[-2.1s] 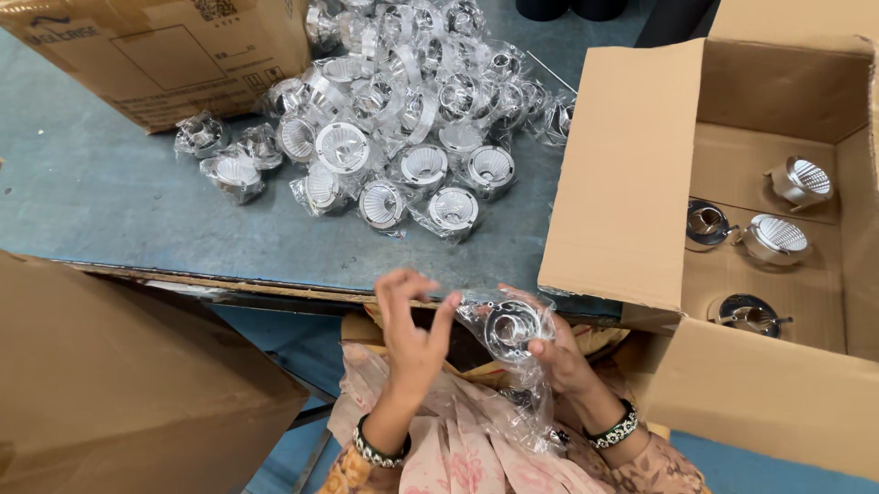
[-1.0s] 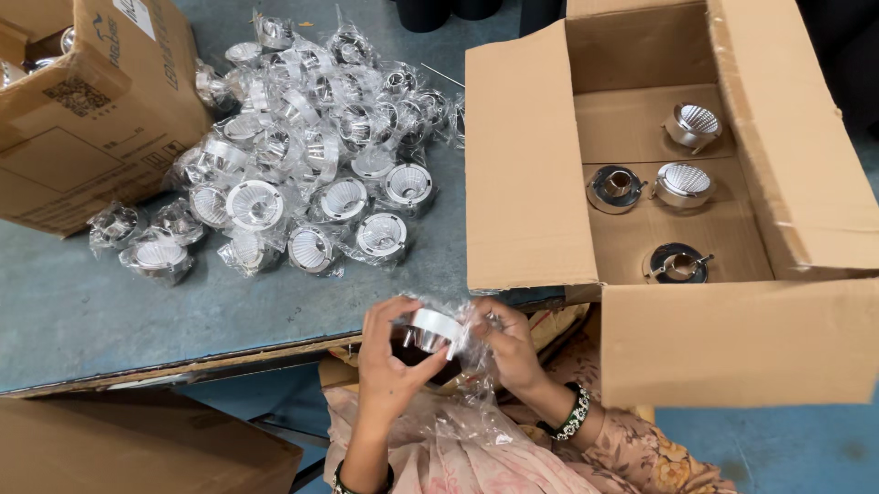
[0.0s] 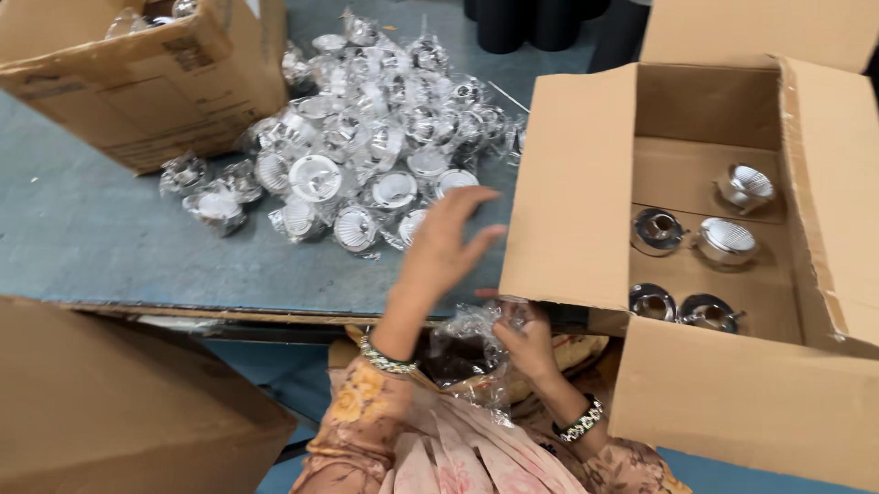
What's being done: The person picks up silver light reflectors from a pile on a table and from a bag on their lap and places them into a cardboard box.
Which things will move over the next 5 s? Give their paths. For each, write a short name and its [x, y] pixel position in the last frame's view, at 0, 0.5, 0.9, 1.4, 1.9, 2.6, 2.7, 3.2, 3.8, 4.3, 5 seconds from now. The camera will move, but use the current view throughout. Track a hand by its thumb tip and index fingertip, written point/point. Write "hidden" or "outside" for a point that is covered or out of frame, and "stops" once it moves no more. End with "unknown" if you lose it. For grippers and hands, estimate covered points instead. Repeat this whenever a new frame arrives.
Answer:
silver light reflector: [416, 228] [416, 228] [426, 230] [421, 231] [468, 302] [485, 368] [488, 369] [486, 368] [470, 352] [474, 390] [732, 296]
clear plastic wrapper: [474, 336] [479, 380] hidden hidden hidden hidden hidden hidden hidden hidden hidden
yellow woven sack: [474, 368] [474, 368] [466, 359] [481, 362] [407, 323] stops
left hand: [501, 237]/[488, 197] [440, 256]/[429, 222] [439, 259]/[429, 226] [432, 262]/[420, 230] [423, 297]/[453, 289] [504, 393]/[488, 329] [503, 391]/[492, 330] [503, 392]/[472, 348] [492, 381]/[464, 333] [486, 418]/[487, 351] [421, 274]/[448, 245]
right hand: [496, 324]/[498, 308] [492, 358]/[500, 358] [480, 360]/[480, 349] [516, 352]/[516, 347] [500, 360]/[502, 338] [506, 355]/[503, 345] [513, 355]/[509, 349] [528, 345]/[517, 337] [526, 342]/[530, 317] [503, 410]/[509, 393] [698, 355]/[723, 298]

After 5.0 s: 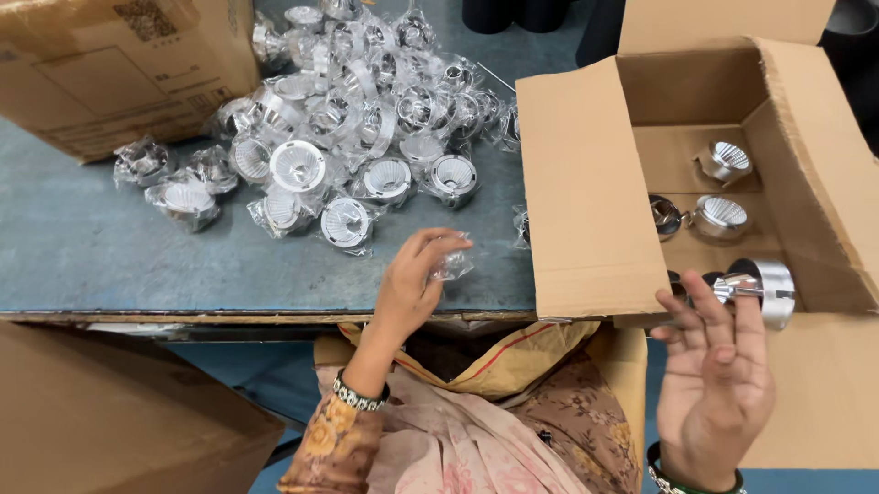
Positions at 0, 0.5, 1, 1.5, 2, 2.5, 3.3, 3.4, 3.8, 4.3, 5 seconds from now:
silver light reflector: [760, 292] [662, 158] stops
silver light reflector: [522, 226] [522, 226] [536, 247] [506, 332] [528, 351] [521, 354] [484, 335] [491, 343] [483, 347] [495, 340] [482, 342]
crumpled clear plastic wrappers: [452, 262] [490, 242] [483, 307] [474, 383] [493, 374] [488, 399] [467, 378] [467, 381] [456, 378] [440, 345] [453, 375]
left hand: [432, 270]/[462, 241] [509, 246]/[495, 213] [542, 263]/[546, 235] [489, 396]/[484, 348] [503, 378]/[502, 353] [482, 384]/[492, 369] [454, 367]/[463, 349] [455, 367]/[468, 351] [452, 359]/[458, 348] [456, 350]/[447, 308] [483, 378]/[483, 326]
right hand: [730, 352]/[745, 293] [664, 329]/[711, 279] [546, 343]/[550, 327] [506, 353]/[505, 292] [500, 407]/[517, 317] [506, 413]/[513, 339] [534, 367]/[522, 350] [521, 369]/[517, 360] [518, 357]/[519, 360] [549, 348]/[543, 352] [531, 372]/[532, 356]

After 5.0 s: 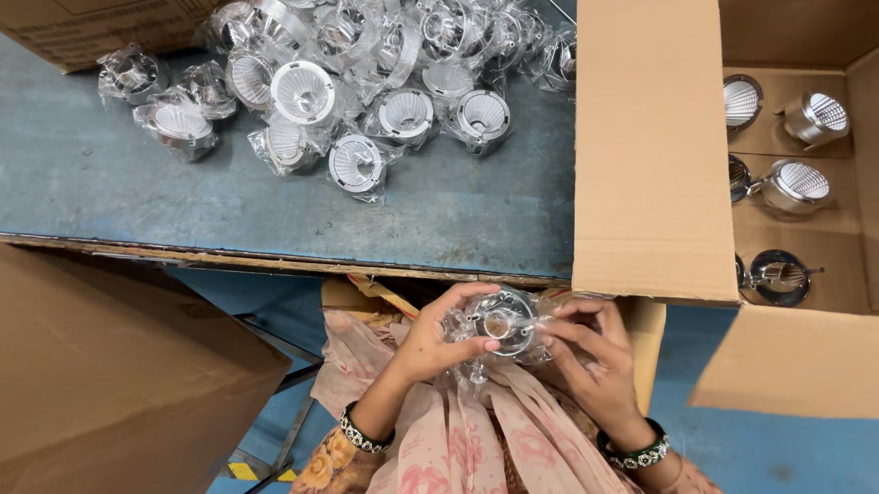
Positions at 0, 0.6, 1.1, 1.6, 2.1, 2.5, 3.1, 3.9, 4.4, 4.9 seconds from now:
silver light reflector: [503, 322] [727, 311] [756, 218] stops
silver light reflector: [481, 115] [481, 115] [481, 115] [493, 106] [507, 315] [534, 309] [525, 337] [543, 320] [518, 319] [511, 342]
crumpled clear plastic wrappers: [463, 343] [443, 315] [409, 242] [434, 296] [456, 346] [472, 340] [474, 342] [455, 338] [473, 353] [472, 360]
left hand: [495, 347]/[496, 291] [437, 312]/[433, 303] [421, 220]/[414, 208] [475, 144]/[477, 118] [474, 312]/[474, 303] [502, 319]/[499, 296] [489, 340]/[496, 333] [488, 332]/[487, 321] [505, 331]/[505, 312] [504, 346]/[496, 336]
right hand: [547, 342]/[550, 326] [761, 326]/[767, 329] [698, 315]/[705, 311] [527, 366]/[536, 354] [488, 355]/[511, 265] [506, 343]/[527, 280] [527, 328]/[519, 320] [573, 309]/[566, 305] [514, 351]/[517, 344] [494, 390]/[504, 315]

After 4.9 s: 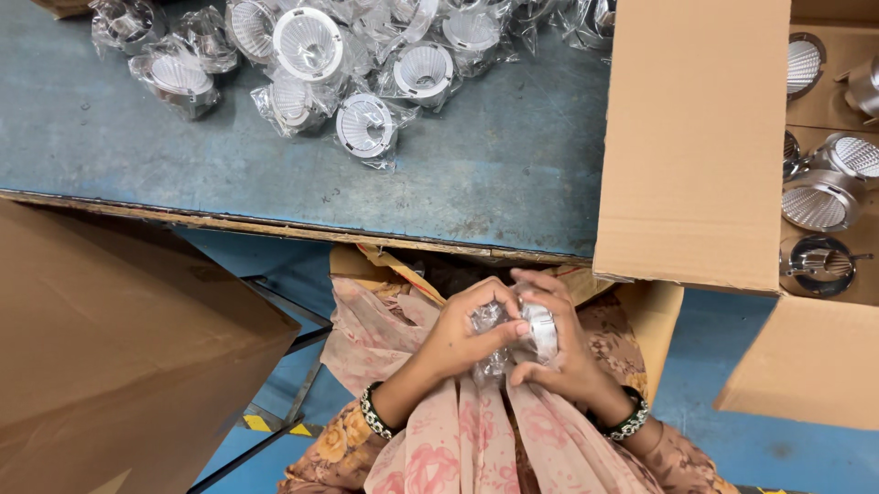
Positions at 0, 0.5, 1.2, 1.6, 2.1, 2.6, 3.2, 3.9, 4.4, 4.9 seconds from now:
silver light reflector: [534, 331] [571, 307] [553, 299] [548, 309] [564, 300] [523, 306] [559, 284] [537, 300] [538, 312] [718, 402]
crumpled clear plastic wrappers: [488, 340] [492, 342] [482, 346] [483, 314] [476, 334] [479, 337] [453, 381] [486, 322] [482, 333] [514, 326]
left hand: [523, 328]/[514, 317] [519, 328]/[510, 319] [509, 325]/[500, 316] [501, 307]/[491, 290] [496, 303]/[495, 305] [501, 318]/[501, 311] [474, 362]/[477, 358] [517, 303]/[517, 264] [494, 297]/[499, 281] [493, 284]/[494, 266]
right hand: [511, 374]/[524, 295] [597, 325]/[570, 279] [571, 316]/[554, 268] [526, 345]/[541, 291] [598, 312]/[576, 263] [542, 305]/[536, 269] [588, 283]/[581, 252] [564, 296]/[564, 261] [535, 342]/[534, 287] [736, 370]/[725, 332]

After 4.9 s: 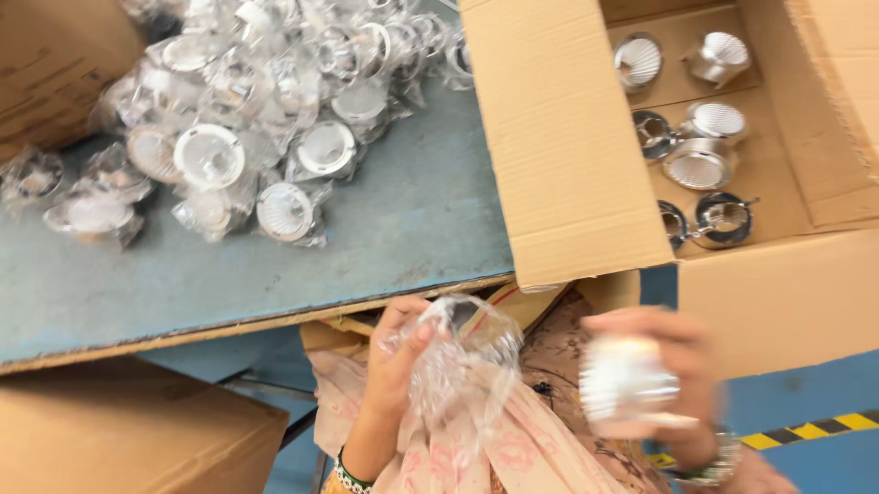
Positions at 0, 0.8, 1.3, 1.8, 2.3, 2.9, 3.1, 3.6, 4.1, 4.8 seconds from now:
silver light reflector: [626, 387] [656, 188] stops
silver light reflector: [286, 211] [286, 211] [286, 211] [286, 211] [286, 211] [460, 326] [467, 327] [465, 352] stops
yellow woven sack: [474, 309] [462, 328] [474, 332] [453, 328] [443, 339] [396, 335] stops
left hand: [430, 330]/[429, 312] [457, 338]/[462, 335] [496, 324]/[497, 317] [421, 333]/[416, 332] [303, 238]/[247, 199] [434, 325]/[457, 293] [455, 331]/[466, 298] [503, 386]/[472, 309] [494, 370]/[475, 321] [505, 389]/[457, 320]
right hand: [646, 350]/[633, 317] [501, 335]/[485, 314] [522, 378]/[517, 370] [504, 373]/[501, 358] [491, 370]/[484, 355] [495, 341]/[485, 274] [487, 337]/[499, 275] [493, 356]/[487, 333] [504, 345]/[505, 340] [535, 331]/[531, 314]

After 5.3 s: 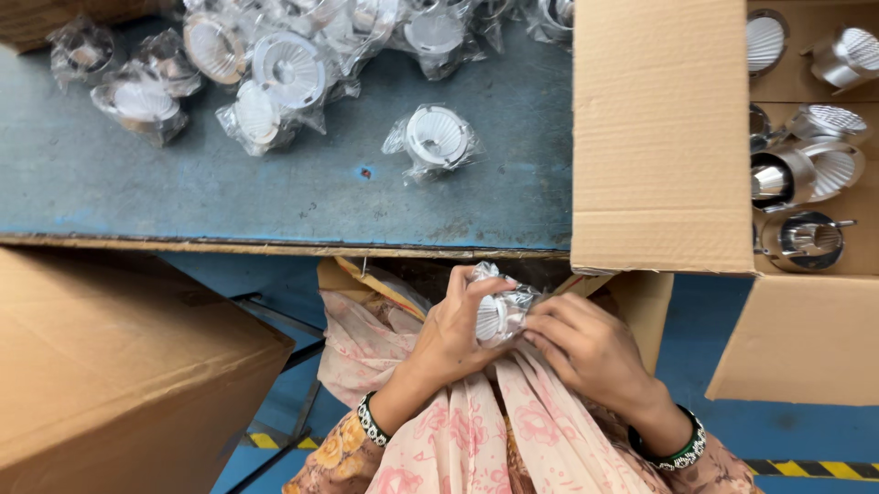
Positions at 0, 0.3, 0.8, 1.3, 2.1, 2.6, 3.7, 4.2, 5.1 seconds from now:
silver light reflector: [499, 316] [504, 327] [751, 427] [797, 231] stops
silver light reflector: [437, 137] [437, 137] [437, 137] [437, 137] [437, 137] [431, 135] [499, 294] [513, 336] [501, 333]
clear plastic wrapper: hidden [528, 316] [525, 343] [373, 224] hidden hidden hidden hidden hidden
left hand: [520, 341]/[502, 277] [509, 344]/[506, 282] [514, 348]/[518, 315] [384, 207]/[385, 186] [396, 170]/[399, 122] [419, 178]/[416, 134] [494, 331]/[494, 284] [526, 368]/[520, 299] [517, 371]/[503, 292]
right hand: [527, 337]/[527, 323] [540, 352]/[543, 338] [721, 392]/[686, 381] [801, 263]/[828, 249] [585, 287]/[588, 278] [679, 278]/[692, 278] [518, 318]/[533, 309] [525, 319]/[521, 314] [568, 297]/[567, 293]

